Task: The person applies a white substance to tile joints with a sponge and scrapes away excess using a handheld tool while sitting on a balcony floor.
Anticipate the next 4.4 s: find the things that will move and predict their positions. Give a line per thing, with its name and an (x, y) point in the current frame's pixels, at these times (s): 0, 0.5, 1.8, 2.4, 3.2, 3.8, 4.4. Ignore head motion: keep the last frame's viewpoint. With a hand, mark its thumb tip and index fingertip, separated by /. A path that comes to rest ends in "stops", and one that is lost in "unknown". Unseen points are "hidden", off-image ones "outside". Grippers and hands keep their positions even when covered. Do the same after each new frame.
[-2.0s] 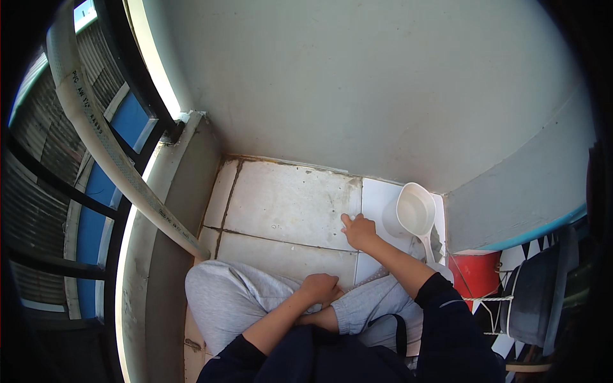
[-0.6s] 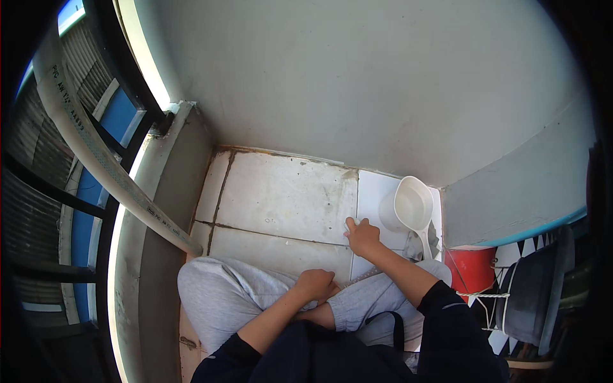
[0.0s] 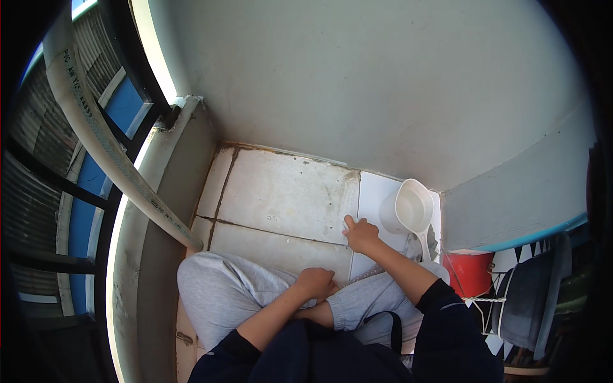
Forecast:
small white sponge: (346, 229) (351, 188) (348, 229) (339, 214) (339, 183) (339, 178) (330, 228)
left hand: (336, 284)/(326, 283) (336, 282)/(327, 281) (334, 267)/(337, 246) (333, 221)/(339, 210) (332, 188)/(337, 175) (332, 184)/(336, 173) (324, 235)/(329, 219)
right hand: (345, 230)/(351, 222) (350, 190)/(356, 183) (374, 237)/(379, 210) (387, 234)/(386, 224) (374, 226)/(373, 219) (370, 225)/(368, 220) (403, 209)/(401, 205)

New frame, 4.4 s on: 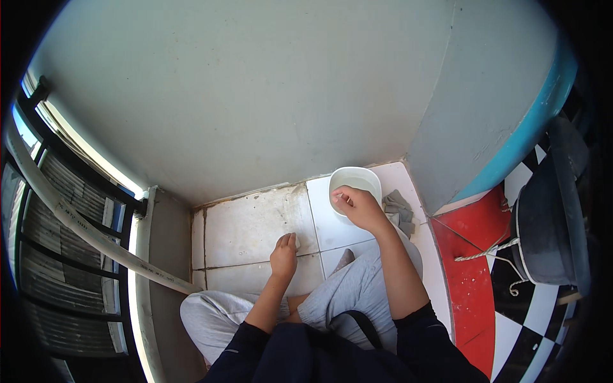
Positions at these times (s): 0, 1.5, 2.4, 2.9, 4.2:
left hand: (296, 250)/(293, 235) (321, 291)/(314, 278) (331, 300)/(327, 284) stops
right hand: (336, 200)/(336, 197) (354, 202)/(362, 202) (258, 170)/(264, 172) (314, 168)/(319, 173) (414, 192)/(410, 191)

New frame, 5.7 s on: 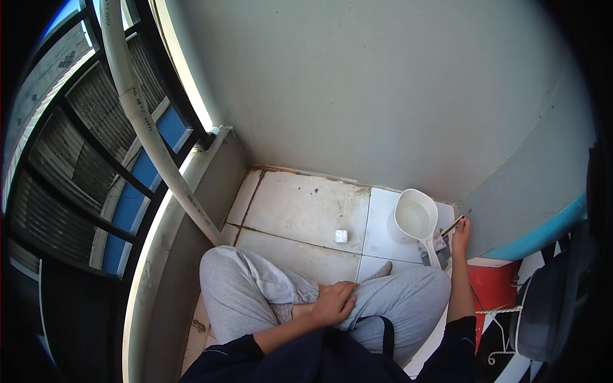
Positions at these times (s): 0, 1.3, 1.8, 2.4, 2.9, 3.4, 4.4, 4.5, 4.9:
thin black-handled scraper knife: (451, 227) (362, 208) (360, 207) (354, 206) (341, 202) (335, 202) (333, 204) stops
right hand: (457, 220)/(455, 222) (359, 208)/(363, 204) (355, 206)/(359, 202) (350, 203)/(356, 200) (338, 199)/(343, 197) (334, 198)/(340, 195) (332, 198)/(336, 197) stops

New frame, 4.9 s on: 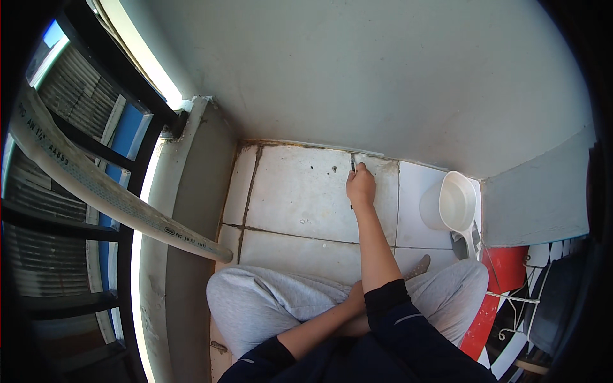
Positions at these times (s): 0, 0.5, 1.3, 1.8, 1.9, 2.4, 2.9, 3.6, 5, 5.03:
thin black-handled scraper knife: (352, 180) (354, 179) (362, 179) (365, 179) (355, 181) (338, 178) (354, 182) (353, 188) (326, 200) (337, 195)
right hand: (352, 173)/(357, 171) (353, 172)/(358, 170) (361, 171)/(365, 170) (364, 171)/(369, 169) (358, 173)/(362, 171) (338, 171)/(343, 167) (352, 175)/(356, 172) (350, 185)/(353, 180) (322, 194)/(326, 190) (330, 191)/(333, 187)

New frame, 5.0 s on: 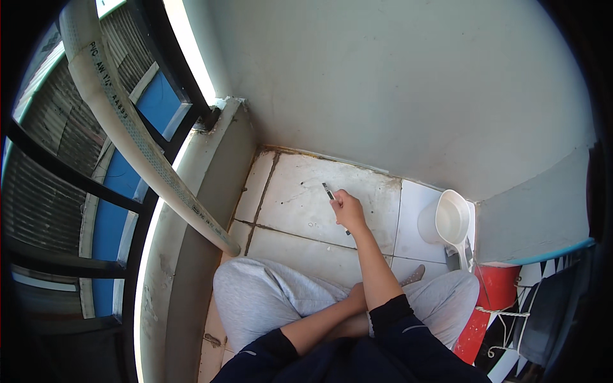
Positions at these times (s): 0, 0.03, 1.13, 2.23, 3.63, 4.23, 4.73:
small white sponge: hidden hidden (407, 217) (440, 216) (455, 205) (453, 205) (464, 209)
thin black-handled scraper knife: (335, 207) (346, 203) (407, 242) stops
left hand: (382, 295)/(380, 289) (384, 295)/(381, 290) (385, 287)/(376, 286) (378, 281)/(372, 279) (453, 208)/(444, 208) (453, 216)/(444, 204) (462, 207)/(460, 199)
right hand: (332, 202)/(335, 199) (339, 200)/(342, 197) (405, 231)/(405, 202) (437, 218)/(442, 208) (463, 212)/(468, 206) (461, 210)/(459, 199) (471, 210)/(465, 199)

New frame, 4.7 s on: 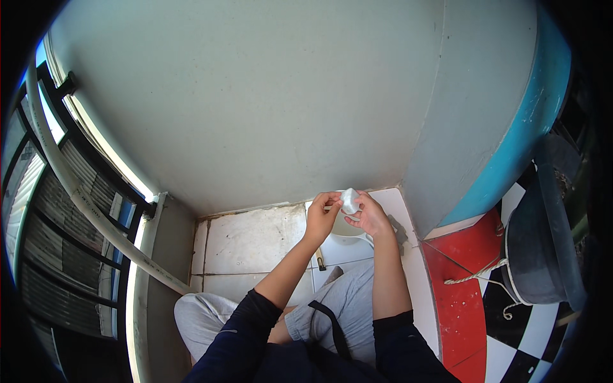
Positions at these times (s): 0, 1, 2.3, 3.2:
left hand: (341, 201)/(339, 195) (339, 204)/(337, 202) (330, 198)/(329, 203) (315, 194)/(318, 194)
right hand: (357, 198)/(352, 192) (346, 197)/(346, 196) (344, 201)/(340, 205) (349, 206)/(359, 196)

